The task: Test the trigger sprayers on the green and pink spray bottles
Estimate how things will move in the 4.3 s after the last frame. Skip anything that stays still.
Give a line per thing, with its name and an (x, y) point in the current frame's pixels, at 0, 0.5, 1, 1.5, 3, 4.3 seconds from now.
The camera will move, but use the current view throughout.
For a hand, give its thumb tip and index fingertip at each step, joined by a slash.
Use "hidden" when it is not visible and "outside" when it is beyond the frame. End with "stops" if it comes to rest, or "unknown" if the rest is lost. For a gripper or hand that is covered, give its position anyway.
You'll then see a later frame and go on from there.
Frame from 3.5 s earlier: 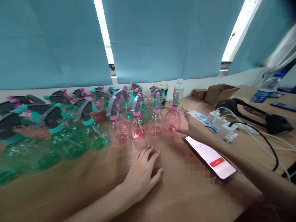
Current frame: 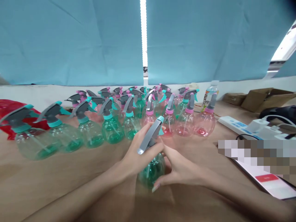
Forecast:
green spray bottle with grey and teal trigger: (151, 162) (143, 155) (144, 154) stops
left hand: (163, 143)/(164, 128) (150, 140)/(153, 133) (149, 142)/(158, 129) (150, 140)/(154, 137) (153, 138)/(154, 134) (154, 138)/(155, 135)
right hand: (154, 193)/(145, 145) (167, 179)/(160, 151) (168, 182)/(160, 151) (169, 181)/(160, 151) (170, 179)/(161, 152) (170, 178)/(162, 152)

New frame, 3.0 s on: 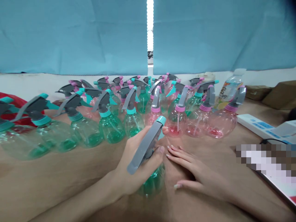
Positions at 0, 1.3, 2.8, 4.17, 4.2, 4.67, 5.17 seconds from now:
left hand: (162, 148)/(163, 142) (163, 148)/(165, 143) (164, 147)/(162, 142) (164, 146)/(163, 140) (164, 146)/(163, 140) (161, 148)/(160, 147) (161, 146)/(159, 144)

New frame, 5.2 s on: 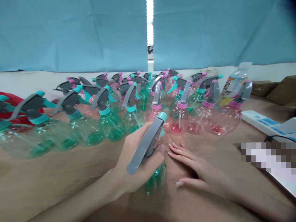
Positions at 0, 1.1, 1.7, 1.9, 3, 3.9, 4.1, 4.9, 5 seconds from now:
left hand: (163, 144)/(161, 142) (163, 144)/(164, 142) (161, 145)/(162, 143) (156, 148)/(166, 139) (159, 149)/(165, 134) (160, 147)/(166, 130) (159, 149)/(160, 140) (158, 150)/(166, 143) (159, 149)/(164, 147)

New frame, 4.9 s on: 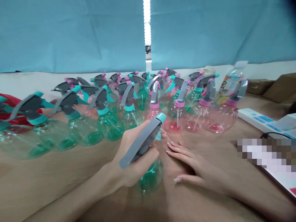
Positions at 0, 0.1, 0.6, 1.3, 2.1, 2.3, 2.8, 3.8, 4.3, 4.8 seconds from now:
green spray bottle with grey and teal trigger: (148, 165) (148, 165) (148, 164) (148, 162) (148, 159) (145, 165) (72, 206) hidden hidden outside
green spray bottle with grey and teal trigger: (18, 140) (18, 140) (18, 140) (18, 140) (18, 140) (18, 140) (18, 140) (18, 140) outside outside
left hand: (155, 148)/(163, 141) (156, 147)/(160, 145) (156, 147)/(160, 140) (159, 145)/(161, 138) (162, 164)/(155, 134) (154, 177)/(149, 151) outside/(65, 194) unknown

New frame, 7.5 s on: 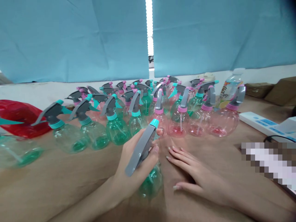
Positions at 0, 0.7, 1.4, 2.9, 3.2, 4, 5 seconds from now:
green spray bottle with grey and teal trigger: (149, 171) (145, 172) (144, 173) (145, 168) (144, 169) (143, 170) (144, 167)
left hand: (158, 147)/(162, 136) (152, 153)/(163, 139) (148, 152)/(156, 146) (155, 153)/(164, 131) (152, 153)/(163, 136) (149, 151)/(155, 144) (151, 149)/(158, 129)

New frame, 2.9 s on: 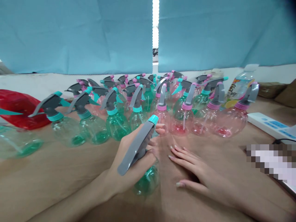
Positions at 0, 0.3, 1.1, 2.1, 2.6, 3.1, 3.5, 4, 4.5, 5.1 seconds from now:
left hand: (157, 151)/(167, 129) (153, 152)/(166, 134) (150, 149)/(157, 143) (152, 147)/(160, 127) (152, 145)/(162, 128) (154, 145)/(161, 127) (152, 149)/(160, 128) (150, 150)/(159, 141) (150, 148)/(158, 138) (150, 149)/(158, 131)

